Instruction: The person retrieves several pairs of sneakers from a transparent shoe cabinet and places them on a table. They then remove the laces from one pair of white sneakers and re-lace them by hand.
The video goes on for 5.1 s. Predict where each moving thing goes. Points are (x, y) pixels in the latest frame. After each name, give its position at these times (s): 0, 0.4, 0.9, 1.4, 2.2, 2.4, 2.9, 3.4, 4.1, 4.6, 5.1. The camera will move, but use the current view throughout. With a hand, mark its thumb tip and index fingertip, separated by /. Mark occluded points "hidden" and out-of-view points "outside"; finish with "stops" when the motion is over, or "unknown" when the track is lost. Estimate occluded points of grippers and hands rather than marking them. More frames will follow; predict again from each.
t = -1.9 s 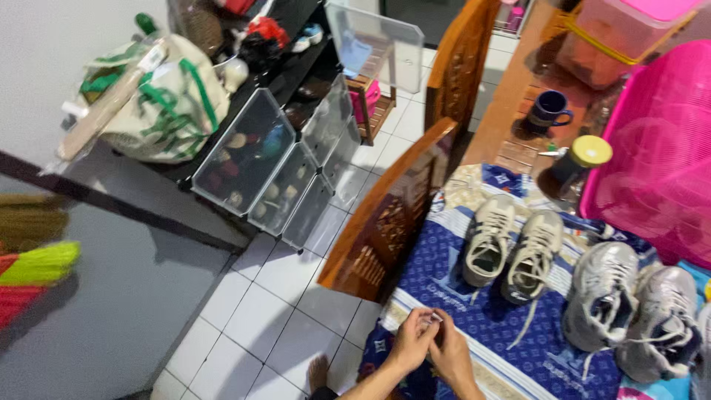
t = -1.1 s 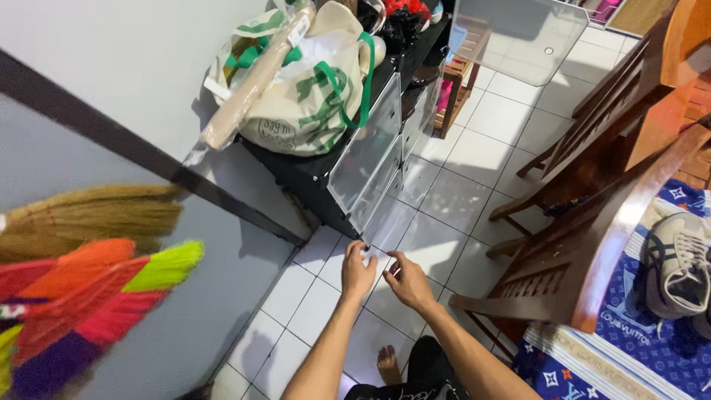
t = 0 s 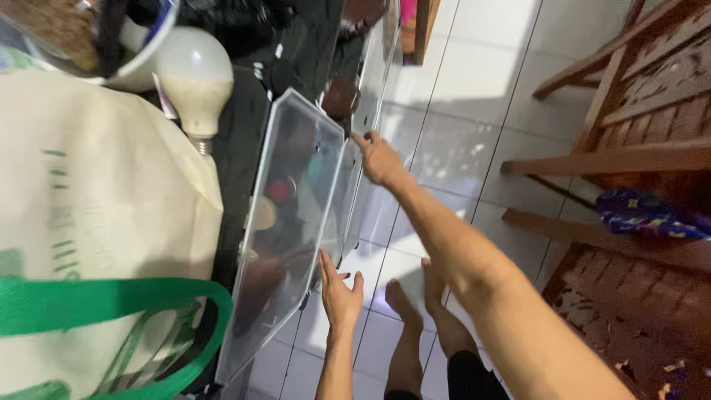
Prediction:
translucent plastic cabinet door: (342, 203) (372, 219) (377, 251) stops
white sneaker with blue trim: hidden hidden hidden (328, 247) (509, 285) (550, 281) (548, 321) outside outside outside outside
white sneaker with blue trim: hidden hidden hidden (335, 218) (562, 246) (612, 240) (634, 326) outside outside outside outside
left hand: (358, 278)/(318, 254) (341, 261)/(331, 240) (349, 251)/(309, 243) (349, 252)/(334, 256) (544, 396)/(537, 385) outside outside outside outside outside outside
right hand: (365, 157)/(349, 132) (411, 156)/(413, 161) (329, 220)/(309, 200) (341, 239)/(335, 229) (578, 375)/(611, 383) (641, 393)/outside outside outside outside outside outside

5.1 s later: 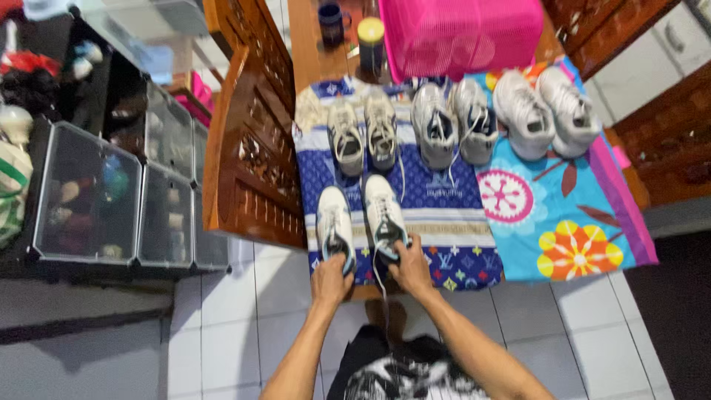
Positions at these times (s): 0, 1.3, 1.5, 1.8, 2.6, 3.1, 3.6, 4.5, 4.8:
all-white mesh sneaker: (569, 109) (569, 109) (569, 109) (569, 109) (588, 180) (571, 196) (579, 182) (595, 163) (603, 160)
left hand: (352, 274)/(343, 269) (402, 211)/(391, 208) (473, 198)/(461, 195) (549, 210)/(537, 208) (602, 202)/(581, 195) (575, 216)/(558, 201) (581, 191)/(573, 178) (604, 164)/(597, 150) (604, 168)/(599, 152)
right hand: (391, 268)/(396, 249) (457, 241)/(474, 224) (536, 209)/(552, 198) (606, 147)/(619, 124) (614, 234)/(613, 214) (604, 200)/(601, 198) (593, 184)/(589, 189) (619, 157)/(614, 164) (640, 147)/(629, 156)

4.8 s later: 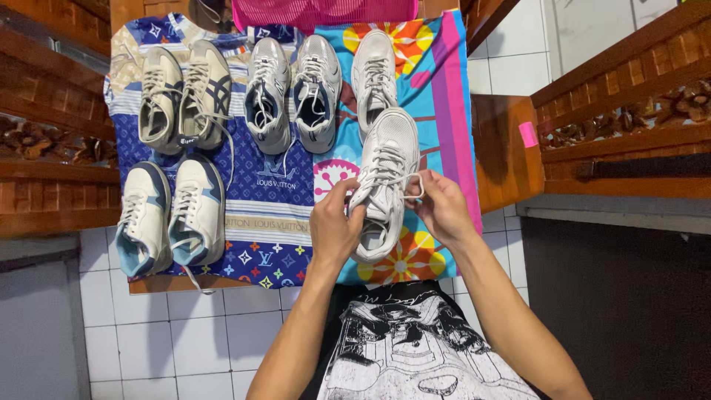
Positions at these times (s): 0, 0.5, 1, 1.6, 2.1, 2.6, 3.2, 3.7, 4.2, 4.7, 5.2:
all-white mesh sneaker: (386, 183) (388, 189) (355, 184) (319, 178) (308, 166) (317, 151) (318, 160) (329, 145) (334, 141) (339, 137) (358, 151)
left hand: (360, 204)/(356, 184) (359, 207)/(356, 188) (319, 202)/(320, 179) (276, 188)/(279, 163) (259, 177)/(260, 158) (287, 176)/(281, 157) (307, 167)/(305, 171) (311, 184)/(294, 175) (277, 176)/(257, 171) (270, 190)/(261, 181) (187, 194)/(187, 224)
right hand: (425, 173)/(413, 182) (428, 182)/(419, 188) (374, 215)/(377, 195) (370, 177)/(377, 158) (480, 151)/(476, 173) (293, 243)/(311, 228) (345, 231)/(350, 222) (370, 216)/(387, 203) (365, 208)/(386, 202) (366, 204)/(387, 198) (368, 202)/(390, 208)

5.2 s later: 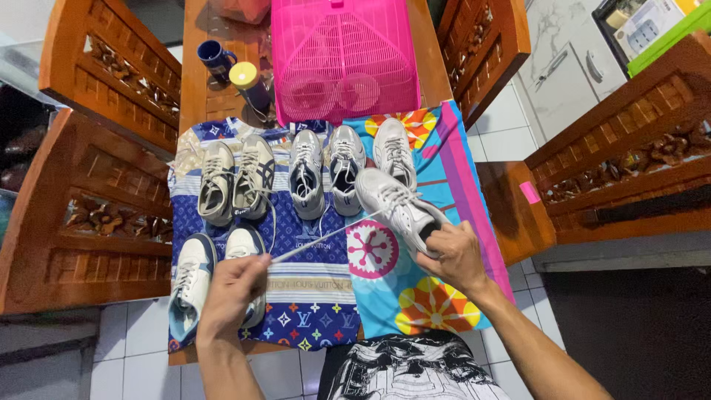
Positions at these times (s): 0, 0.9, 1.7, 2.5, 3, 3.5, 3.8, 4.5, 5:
all-white mesh sneaker: (404, 213) (389, 225) (378, 234) (367, 224) (368, 224) (363, 222) (373, 226) (357, 224) (355, 217)
left hand: (269, 255)/(265, 282) (388, 251)/(370, 219) (366, 249)/(358, 228) (360, 245)/(346, 223) (357, 247)/(347, 224) (351, 245)/(344, 222) (362, 249)/(352, 225) (342, 248)/(337, 226) (358, 243)/(336, 223)
right hand: (418, 255)/(439, 258) (406, 227)/(408, 219) (406, 226)/(401, 218) (399, 231)/(395, 220) (427, 198)/(415, 212) (427, 211)/(422, 221) (431, 193)/(433, 213) (466, 177)/(467, 206) (375, 252)/(389, 219)

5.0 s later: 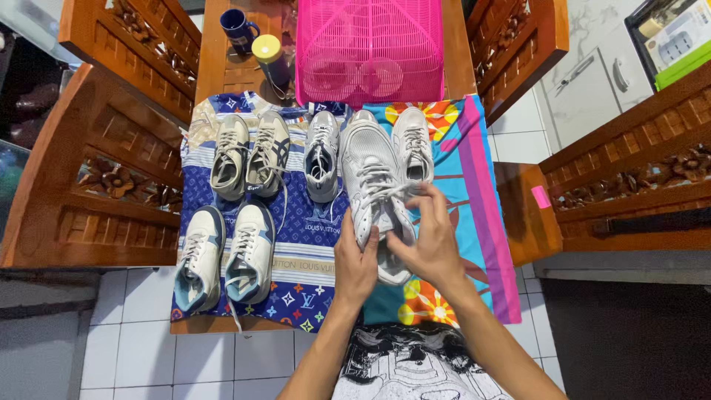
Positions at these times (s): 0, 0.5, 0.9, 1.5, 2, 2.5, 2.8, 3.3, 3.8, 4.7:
all-white mesh sneaker: (375, 200) (385, 217) (382, 223) (384, 218) (386, 217) (393, 209) (418, 192) (408, 199) (385, 197) (383, 200)
left hand: (377, 226)/(355, 204) (375, 225)/(370, 217) (370, 227)/(368, 225) (365, 236)/(355, 229) (360, 232)/(352, 243) (364, 234)/(362, 241) (319, 221)/(316, 237) (294, 232)/(288, 240) (265, 240)/(246, 279) (390, 234)/(355, 188)
right hand: (394, 236)/(411, 205) (410, 226)/(419, 218) (414, 225)/(420, 220) (420, 215)/(428, 214) (426, 212)/(433, 212) (435, 205)/(441, 207) (458, 192)/(465, 197) (444, 199)/(451, 203) (425, 200)/(433, 201) (403, 219)/(417, 201)

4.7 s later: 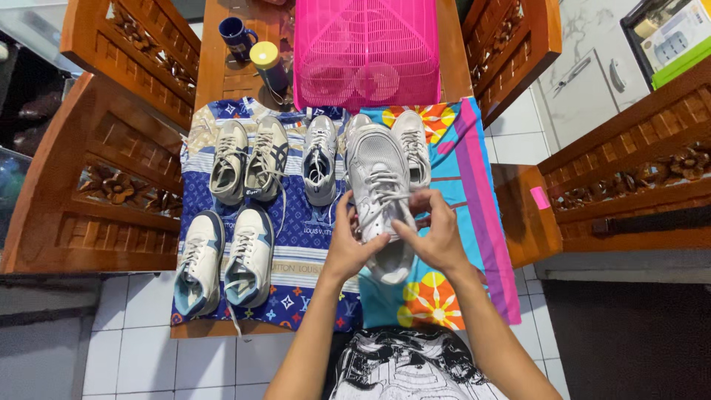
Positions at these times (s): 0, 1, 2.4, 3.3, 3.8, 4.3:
all-white mesh sneaker: (380, 202) (387, 213) (390, 218) (388, 225) (383, 217) (382, 220)
left hand: (387, 236)/(353, 190) (386, 239)/(366, 201) (373, 230)/(365, 205) (375, 232)/(369, 210) (363, 227)/(363, 209) (365, 232)/(361, 211)
right hand: (400, 221)/(414, 203) (404, 205)/(409, 205) (436, 190)/(422, 205) (436, 193)/(451, 184) (486, 197)/(483, 209) (407, 221)/(410, 218)

